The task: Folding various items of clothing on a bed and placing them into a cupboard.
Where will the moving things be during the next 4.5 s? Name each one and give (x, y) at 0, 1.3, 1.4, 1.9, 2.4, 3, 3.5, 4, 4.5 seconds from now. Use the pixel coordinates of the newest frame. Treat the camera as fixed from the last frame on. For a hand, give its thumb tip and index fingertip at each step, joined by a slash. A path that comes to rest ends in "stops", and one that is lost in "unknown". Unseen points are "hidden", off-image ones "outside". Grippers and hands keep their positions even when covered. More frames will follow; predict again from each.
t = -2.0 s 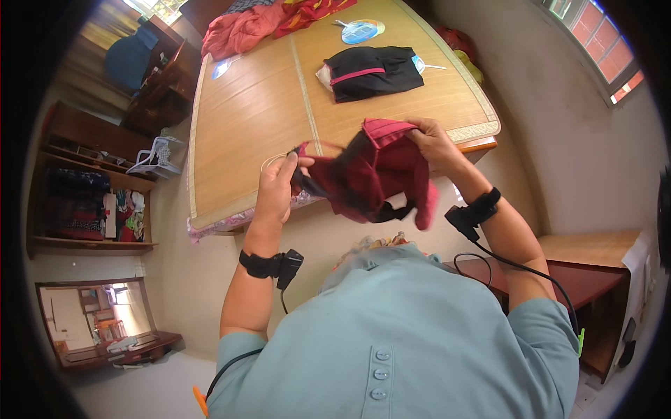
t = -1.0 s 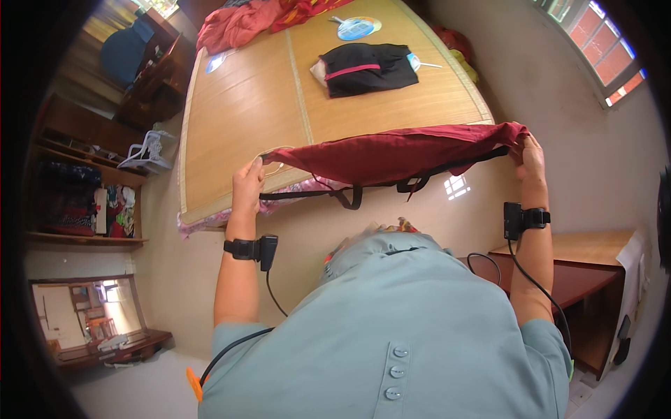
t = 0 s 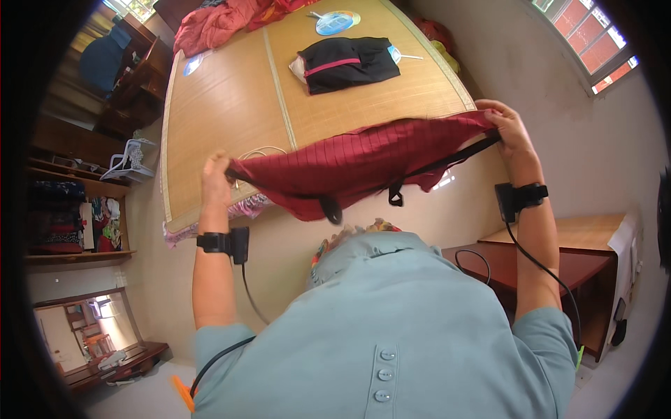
red striped apron with black straps: (362, 160) (342, 151) (344, 149) (361, 147) (351, 130) (362, 163) (360, 197) (348, 137) (351, 132)
left hand: (233, 156)/(235, 149) (211, 156)/(211, 154) (210, 160)/(211, 158) (296, 131)/(296, 137) (361, 148)/(359, 141) (352, 186)/(355, 174) (318, 200)/(326, 190) (282, 140)/(285, 132) (265, 105)/(272, 95)
right hand: (482, 112)/(474, 105) (484, 121)/(485, 120) (489, 123)/(489, 121) (414, 114)/(419, 116) (369, 145)/(361, 136) (380, 142)/(379, 127) (398, 162)/(394, 158) (419, 126)/(400, 122) (417, 121)/(410, 103)

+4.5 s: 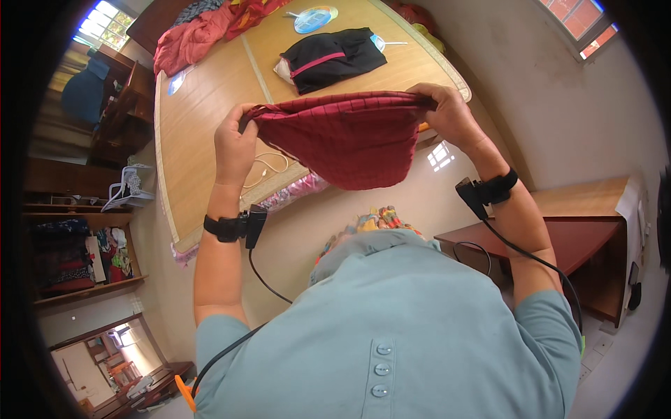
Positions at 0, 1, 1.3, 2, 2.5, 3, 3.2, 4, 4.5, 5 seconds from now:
red striped apron with black straps: (351, 136) (357, 225) (351, 208) (356, 152) (332, 153) (331, 176) (339, 184) (371, 247) (385, 257) (364, 233)
left hand: (258, 121)/(264, 108) (304, 236)/(314, 229) (303, 213)/(310, 204) (352, 167)/(345, 146) (304, 145)/(309, 128) (281, 165)/(286, 149) (300, 194)/(309, 175) (330, 294)/(358, 281) (330, 290)/(360, 282) (335, 276)/(356, 265)
right hand: (416, 116)/(406, 99) (411, 233)/(393, 219) (386, 198)/(376, 193) (374, 118)/(364, 109) (376, 159)/(375, 106) (380, 203)/(370, 196) (384, 211)/(370, 199) (374, 211)/(368, 204) (360, 239)/(348, 236) (422, 292)/(370, 245)

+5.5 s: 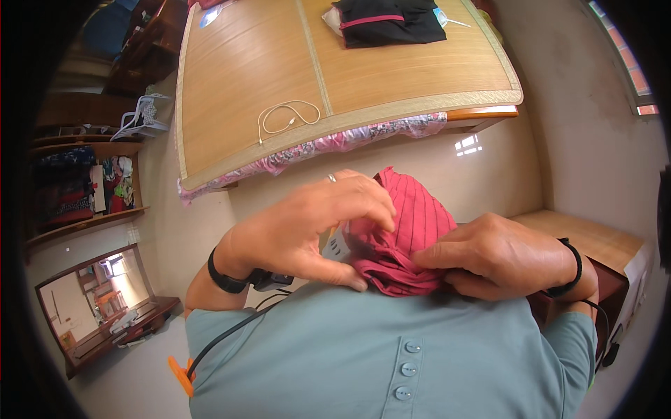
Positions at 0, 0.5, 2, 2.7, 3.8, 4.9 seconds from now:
red striped apron with black straps: (407, 233) (410, 209) (445, 158) (436, 178) (421, 238) (412, 231)
left hand: (365, 277)/(382, 236) (390, 216)/(394, 188) (393, 140)/(399, 133) (415, 165)/(426, 156) (385, 198)/(398, 191) (346, 219)/(373, 213)
right hand: (457, 279)/(424, 262) (434, 232)/(407, 178) (505, 162)/(478, 125) (477, 187)/(443, 155) (462, 282)/(420, 274) (473, 283)/(437, 253)

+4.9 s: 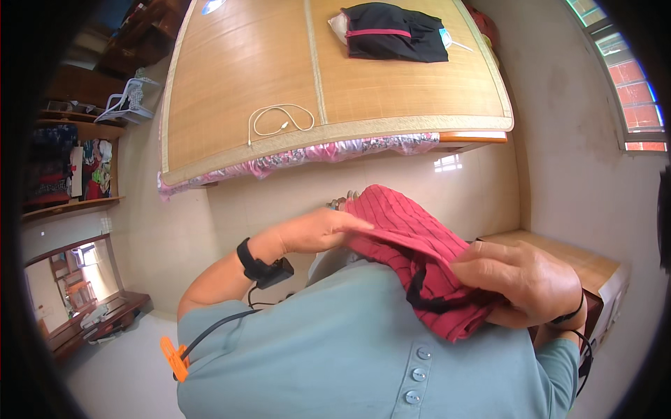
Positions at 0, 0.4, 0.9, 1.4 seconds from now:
red striped apron with black straps: (421, 257) (416, 262) (436, 246) (401, 243)
left hand: (348, 237)/(375, 233) (365, 329)/(421, 265) (392, 259)/(402, 252) (370, 245)/(349, 245)
right hand: (482, 308)/(457, 284) (471, 310)/(439, 271) (462, 209)/(449, 167) (437, 299)/(419, 250)

